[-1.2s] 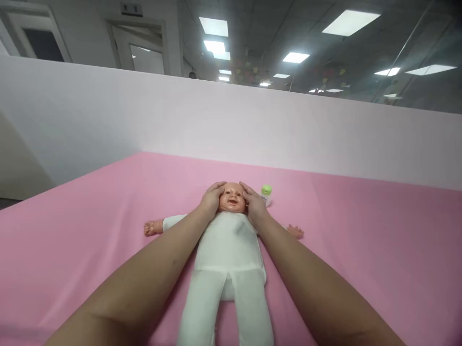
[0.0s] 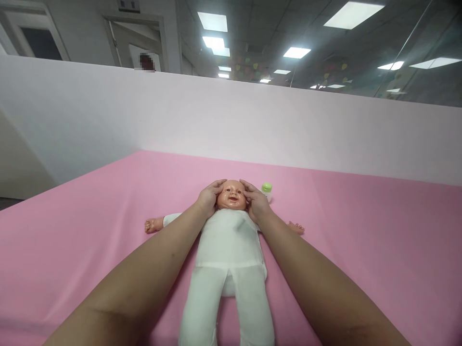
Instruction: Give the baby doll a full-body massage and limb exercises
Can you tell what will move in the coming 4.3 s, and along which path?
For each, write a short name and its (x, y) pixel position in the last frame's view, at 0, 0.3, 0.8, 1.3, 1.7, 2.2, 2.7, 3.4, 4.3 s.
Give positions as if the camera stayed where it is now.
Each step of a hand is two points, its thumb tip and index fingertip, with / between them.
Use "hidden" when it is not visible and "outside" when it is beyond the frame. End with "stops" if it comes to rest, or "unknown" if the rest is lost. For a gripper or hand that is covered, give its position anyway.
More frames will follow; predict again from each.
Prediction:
left hand: (226, 186)/(226, 180) (232, 188)/(229, 181) (229, 185)/(228, 181) (227, 184)/(226, 182) (231, 186)/(228, 183) (226, 183)/(226, 183) (229, 185)/(227, 183) (232, 188)/(226, 183) (233, 196)/(228, 185)

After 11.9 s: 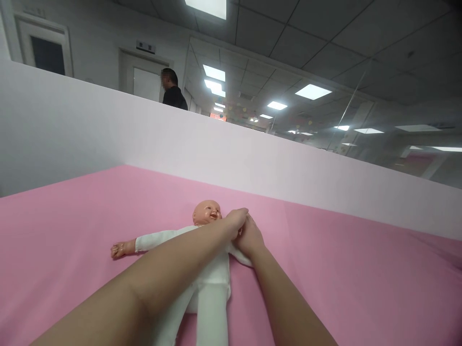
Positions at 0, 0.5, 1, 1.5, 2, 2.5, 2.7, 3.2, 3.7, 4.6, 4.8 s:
right hand: (237, 231)/(238, 214) (238, 231)/(240, 212) (188, 251)/(198, 219) (176, 278)/(190, 229) (182, 267)/(190, 238) (186, 256)/(200, 226) (186, 262)/(193, 239) (181, 264)/(194, 225) (180, 270)/(185, 239) (189, 264)/(185, 236) (183, 265)/(192, 226)

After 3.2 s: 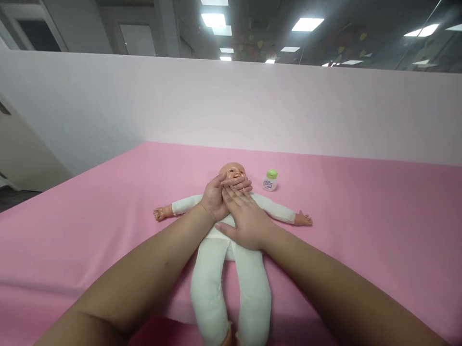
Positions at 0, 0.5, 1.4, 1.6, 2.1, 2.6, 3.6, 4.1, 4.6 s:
left hand: (228, 172)/(246, 178) (222, 170)/(242, 176) (221, 170)/(240, 175) (226, 172)/(243, 176) (221, 169)/(241, 176) (233, 172)/(243, 181) (223, 185)/(223, 192) (226, 190)/(227, 193) (260, 243)/(267, 237)
right hand: (217, 224)/(223, 188) (217, 229)/(216, 202) (224, 223)/(216, 199) (219, 224)/(221, 189) (224, 221)/(218, 195) (232, 204)/(229, 191) (217, 252)/(207, 241) (242, 201)/(236, 195) (257, 192)/(258, 201)

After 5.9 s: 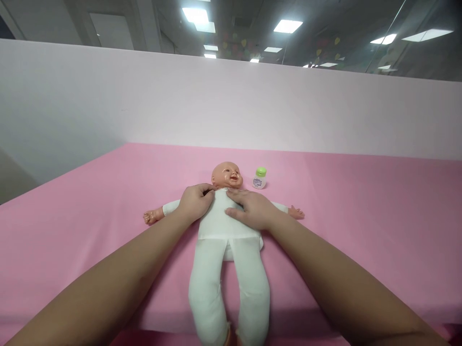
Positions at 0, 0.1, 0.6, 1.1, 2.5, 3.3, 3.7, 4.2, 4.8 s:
left hand: (213, 192)/(218, 190) (215, 194)/(220, 189) (244, 232)/(255, 213) (221, 196)/(225, 189) (241, 229)/(255, 216) (216, 193)/(221, 192) (214, 193)/(220, 191) (206, 203)/(220, 193) (181, 200)/(186, 194)
right hand: (227, 210)/(226, 192) (233, 200)/(231, 195) (248, 192)/(250, 202) (241, 193)/(237, 193) (240, 193)/(243, 202) (213, 264)/(201, 252) (220, 224)/(218, 201) (241, 196)/(239, 195) (275, 208)/(278, 202)

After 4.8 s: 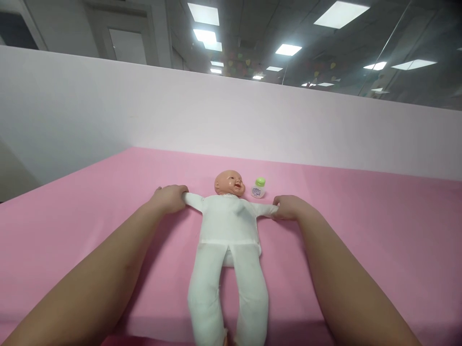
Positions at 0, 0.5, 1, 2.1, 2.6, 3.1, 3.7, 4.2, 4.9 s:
left hand: (182, 205)/(187, 199) (185, 195)/(181, 178) (178, 186)/(181, 183) (174, 192)/(176, 185) (177, 187)/(178, 187) (176, 191)/(178, 186) stops
right hand: (273, 218)/(276, 211) (279, 212)/(277, 205) (281, 206)/(277, 203) (284, 206)/(279, 203) (280, 204)/(282, 206) (282, 208)/(277, 205) (279, 201)/(284, 208) (283, 208)/(280, 206) (284, 208)/(280, 206)

